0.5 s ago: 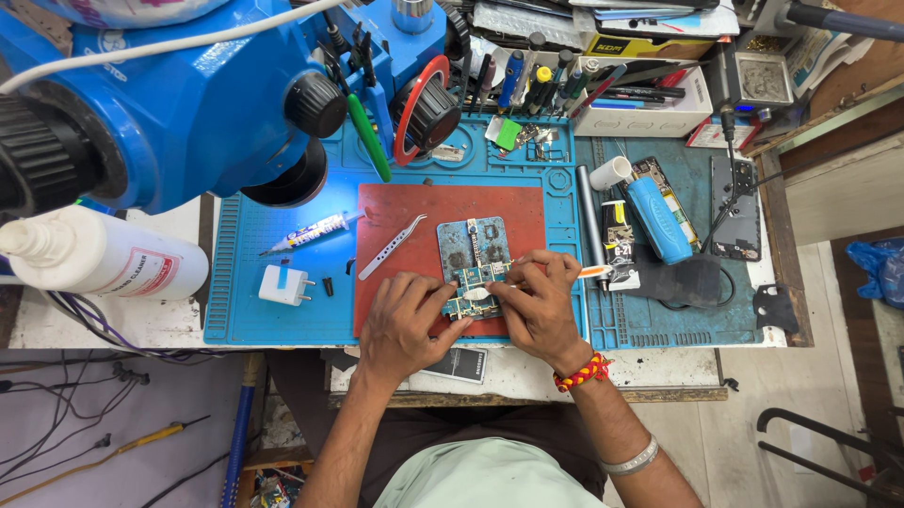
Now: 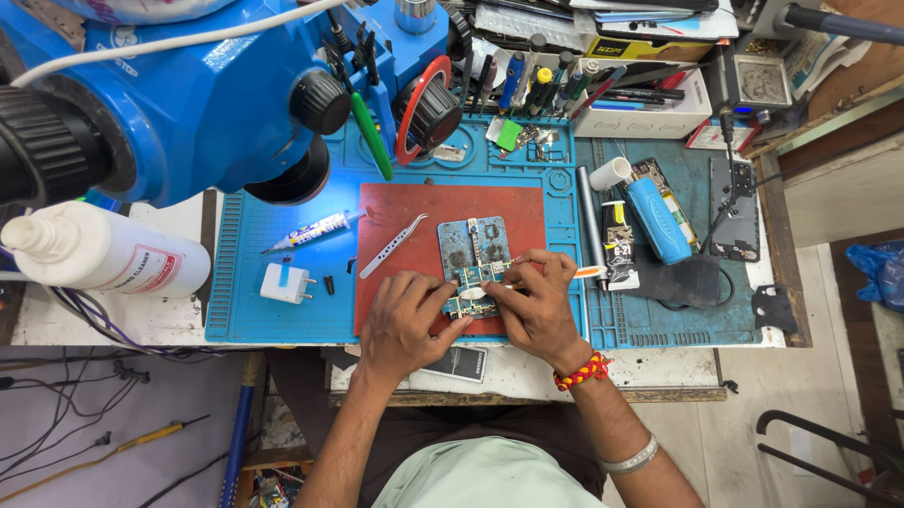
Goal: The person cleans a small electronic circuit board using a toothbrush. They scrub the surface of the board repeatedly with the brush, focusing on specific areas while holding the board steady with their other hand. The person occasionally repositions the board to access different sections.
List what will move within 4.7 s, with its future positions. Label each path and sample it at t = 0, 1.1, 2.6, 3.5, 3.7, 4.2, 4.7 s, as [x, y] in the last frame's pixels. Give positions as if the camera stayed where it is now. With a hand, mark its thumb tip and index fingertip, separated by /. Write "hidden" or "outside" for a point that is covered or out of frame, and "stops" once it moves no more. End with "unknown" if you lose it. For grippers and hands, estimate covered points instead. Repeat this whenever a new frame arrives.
white and orange toothbrush: [540, 281] [538, 327] [522, 339] stops
right hand: [497, 298]/[482, 286] [512, 325]/[477, 296] [502, 334]/[468, 301] [498, 342]/[471, 299] stops

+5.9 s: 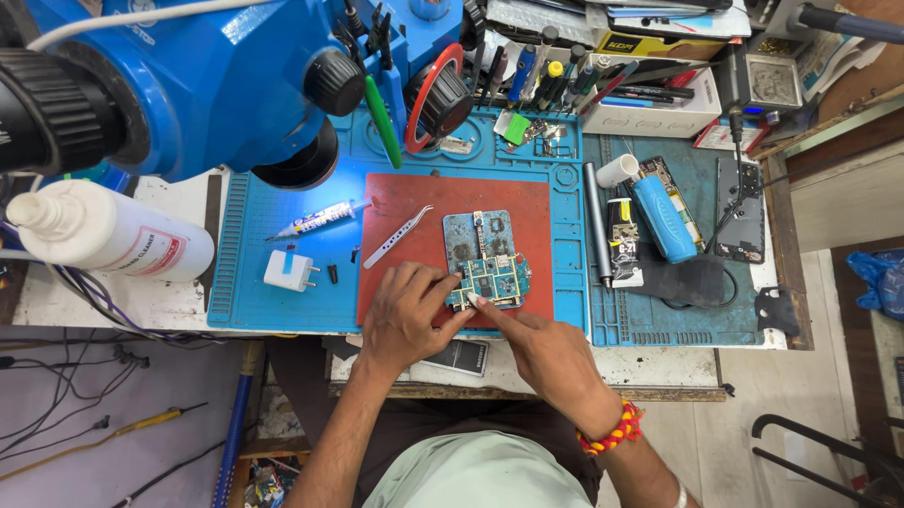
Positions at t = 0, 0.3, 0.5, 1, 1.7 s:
white and orange toothbrush: [528, 336] [530, 336] [555, 323] [577, 301] [563, 283]
right hand: [512, 336]/[478, 295] [514, 337]/[482, 298] [537, 326]/[520, 282] [544, 297]/[536, 279] [530, 290]/[537, 285]

